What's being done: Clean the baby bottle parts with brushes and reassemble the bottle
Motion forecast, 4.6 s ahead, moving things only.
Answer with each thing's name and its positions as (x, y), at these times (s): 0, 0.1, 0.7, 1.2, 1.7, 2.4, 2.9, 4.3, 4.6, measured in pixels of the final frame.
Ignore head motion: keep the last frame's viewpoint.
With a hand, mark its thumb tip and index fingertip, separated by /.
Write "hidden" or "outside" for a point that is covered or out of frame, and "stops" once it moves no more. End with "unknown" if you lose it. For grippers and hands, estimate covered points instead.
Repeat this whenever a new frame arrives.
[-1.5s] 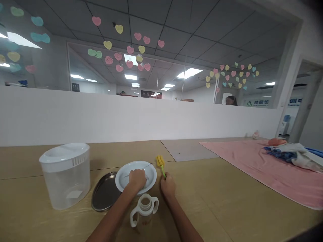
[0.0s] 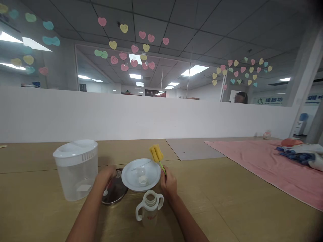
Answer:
clear bottle cap: (141, 172) (141, 172) (142, 171) (148, 147) (115, 164) (114, 176) stops
white screw ring: (143, 181) (143, 181) (143, 181) (143, 181) (143, 181) (143, 181) (145, 175) hidden (143, 164)
right hand: (163, 172)/(161, 167) (163, 172)/(161, 167) (163, 171)/(161, 173) (161, 172)/(159, 172) (160, 174)/(158, 174) (162, 172)/(161, 176) stops

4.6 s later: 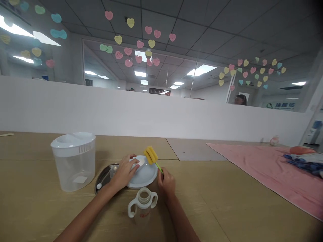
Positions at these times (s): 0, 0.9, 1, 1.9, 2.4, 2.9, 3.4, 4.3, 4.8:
yellow sponge brush with green handle: (155, 163) (158, 162) (158, 162) (158, 163) (158, 163) (158, 162) (158, 162) (157, 162) (166, 157)
white screw ring: (140, 161) (110, 171) (110, 172) (115, 181) (115, 181) (116, 182) (116, 182) (112, 184) (112, 184)
left hand: (139, 165)/(140, 165) (113, 173)/(110, 170) (112, 174)/(109, 170) (116, 184)/(120, 175) (117, 183)/(120, 177) (118, 183)/(118, 176) (118, 183)/(118, 179) (134, 205)/(135, 184) (151, 220)/(153, 197)
right hand: (160, 171)/(159, 175) (161, 172)/(162, 175) (161, 172)/(162, 175) (161, 172)/(162, 175) (161, 171)/(162, 176) (162, 172)/(162, 176) (162, 172)/(162, 176) (162, 171)/(162, 176) (164, 169)/(165, 171)

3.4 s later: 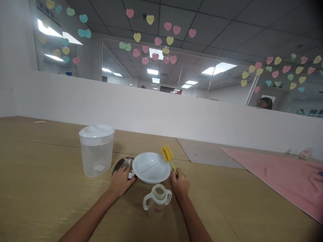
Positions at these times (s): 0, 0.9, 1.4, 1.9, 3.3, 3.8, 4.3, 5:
yellow sponge brush with green handle: (171, 161) (170, 160) (180, 157) (174, 161) (151, 169) (152, 170) stops
baby bottle with white handles: (157, 201) (157, 201) (162, 202) (131, 174) (127, 163) (127, 163) (130, 164) (133, 167)
left hand: (133, 175)/(132, 172) (150, 199)/(151, 180) (167, 216)/(168, 194) (139, 178)/(133, 162) (131, 167)/(133, 158) (126, 167)/(134, 159) (128, 168)/(137, 163) (131, 171)/(141, 166)
right hand: (174, 171)/(174, 175) (174, 171)/(174, 175) (177, 169)/(177, 170) (178, 170)/(177, 163) (163, 178)/(162, 171) (164, 176)/(163, 173) stops

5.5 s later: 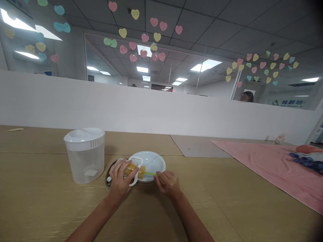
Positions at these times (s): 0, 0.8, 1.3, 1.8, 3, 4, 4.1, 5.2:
yellow sponge brush with green handle: (144, 173) (164, 153) (169, 159) (166, 166) hidden hidden hidden (170, 177)
baby bottle with white handles: (131, 170) (111, 160) (123, 162) (131, 177) (149, 189) (145, 190) stops
clear nipple with weighted straw: hidden hidden hidden (114, 170) (114, 170) hidden hidden (133, 157)
thin wire straw brush: (151, 162) (151, 162) (151, 162) (151, 162) (151, 162) (151, 162) (124, 169) (153, 130)
left hand: (132, 173)/(138, 169) (111, 164)/(120, 156) (123, 165)/(120, 154) (132, 182)/(127, 165) (147, 195)/(147, 180) (117, 169)/(119, 169) (115, 169)/(116, 169) (133, 159)/(131, 159)
right hand: (156, 177)/(156, 174) (171, 164)/(171, 163) (175, 168)/(175, 167) (171, 170)/(170, 172) (171, 171)/(169, 174) (148, 163)/(146, 165) (147, 167)/(146, 169) (153, 140)/(148, 135)

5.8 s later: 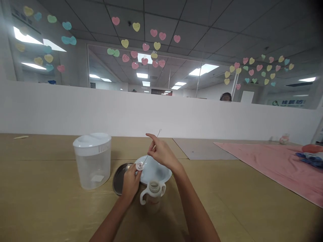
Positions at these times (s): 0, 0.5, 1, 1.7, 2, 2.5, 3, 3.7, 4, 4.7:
clear nipple with weighted straw: (139, 167) (141, 169) (143, 170) (144, 173) (144, 172) (141, 172) (139, 171) (140, 172) (142, 172) (143, 174)
thin wire straw brush: (152, 147) (142, 154) (142, 158) (141, 164) (142, 165) hidden hidden (142, 165) (144, 163) (162, 163)
left hand: (141, 168)/(143, 167) (143, 170)/(146, 173) (143, 171)/(146, 173) (146, 172)/(147, 177) (146, 172)/(147, 177) (144, 171)/(145, 177) (144, 167)/(143, 175) (143, 170)/(144, 176) (145, 171)/(146, 176) (147, 172)/(148, 175)
right hand: (151, 153)/(145, 136) (146, 160)/(138, 148) (143, 141)/(146, 148) (135, 150)/(141, 156) (136, 152)/(142, 157) (139, 163)/(140, 162) (139, 157)/(143, 160) (139, 154)/(143, 159) (143, 149)/(148, 158) (166, 159)/(169, 162)

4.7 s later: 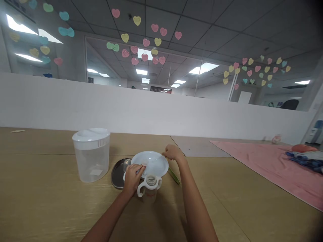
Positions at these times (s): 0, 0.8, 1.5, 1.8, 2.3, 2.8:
clear nipple with weighted straw: (141, 168) (140, 164) (145, 163) stops
thin wire straw brush: (160, 157) (151, 162) (142, 166) stops
left hand: (145, 166)/(146, 169) (143, 166)/(145, 170) (129, 160)/(128, 158) (126, 159)/(127, 156) (128, 169)/(129, 170) (130, 170)/(128, 170)
right hand: (163, 154)/(166, 157) (144, 169)/(144, 168) (154, 173)/(153, 171) (144, 164)/(144, 165) (142, 160)/(141, 162) (142, 160)/(142, 162)

